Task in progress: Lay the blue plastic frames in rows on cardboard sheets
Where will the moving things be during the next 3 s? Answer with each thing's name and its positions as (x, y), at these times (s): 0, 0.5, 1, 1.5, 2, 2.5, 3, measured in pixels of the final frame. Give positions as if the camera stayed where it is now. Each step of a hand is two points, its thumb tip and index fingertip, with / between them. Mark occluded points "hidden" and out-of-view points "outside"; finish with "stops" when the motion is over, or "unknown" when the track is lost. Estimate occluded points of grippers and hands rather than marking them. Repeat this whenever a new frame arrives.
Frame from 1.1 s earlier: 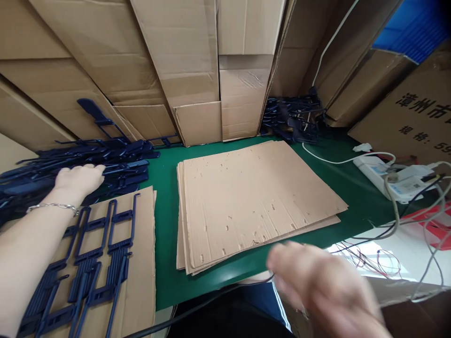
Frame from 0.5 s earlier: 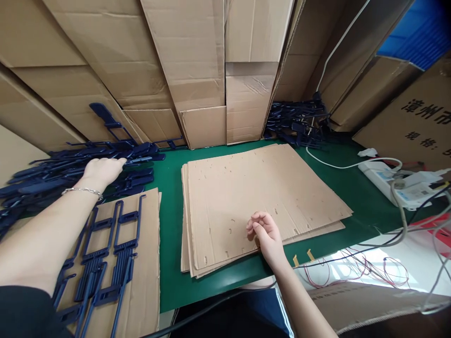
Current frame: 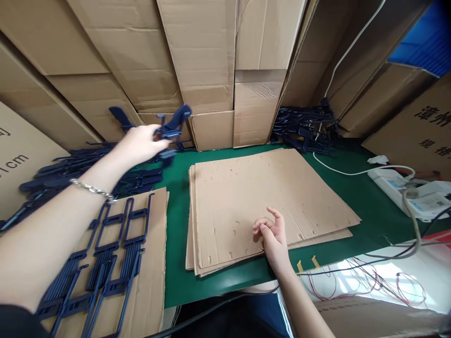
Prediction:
blue plastic frame with ribbed paddle: (168, 134) (263, 196) (270, 196) (230, 189) (226, 198) (225, 201) (236, 179)
blue plastic frame with ribbed paddle: (173, 126) (251, 173) (207, 146) (159, 128) (154, 130) (165, 127) (208, 149)
left hand: (172, 144)/(169, 140) (262, 179)/(261, 178) (210, 136)/(219, 141) (143, 113)/(171, 124) (143, 117)/(167, 129) (170, 125)/(177, 137) (217, 141)/(218, 147)
right hand: (261, 224)/(266, 210) (266, 211)/(263, 207) (265, 210)/(267, 206) (232, 206)/(241, 191) (233, 180)/(232, 178) (232, 195)/(226, 184) (243, 170)/(239, 163)

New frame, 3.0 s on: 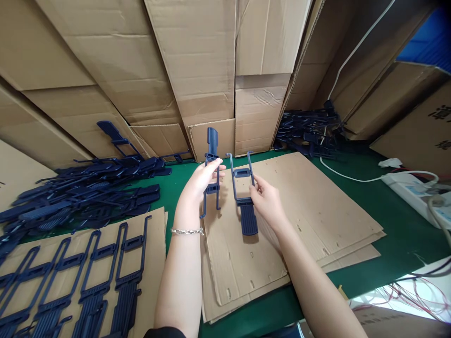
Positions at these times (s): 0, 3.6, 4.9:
blue plastic frame with ribbed paddle: (245, 196) (180, 195) (216, 188)
blue plastic frame with ribbed paddle: (212, 165) (149, 148) (201, 168)
brown cardboard sheet: (280, 219) (275, 231) (271, 212)
left hand: (223, 157)/(223, 162) (179, 161)/(184, 147) (216, 164)/(215, 165)
right hand: (253, 187)/(247, 177) (336, 252)/(385, 247) (212, 210)/(219, 182)

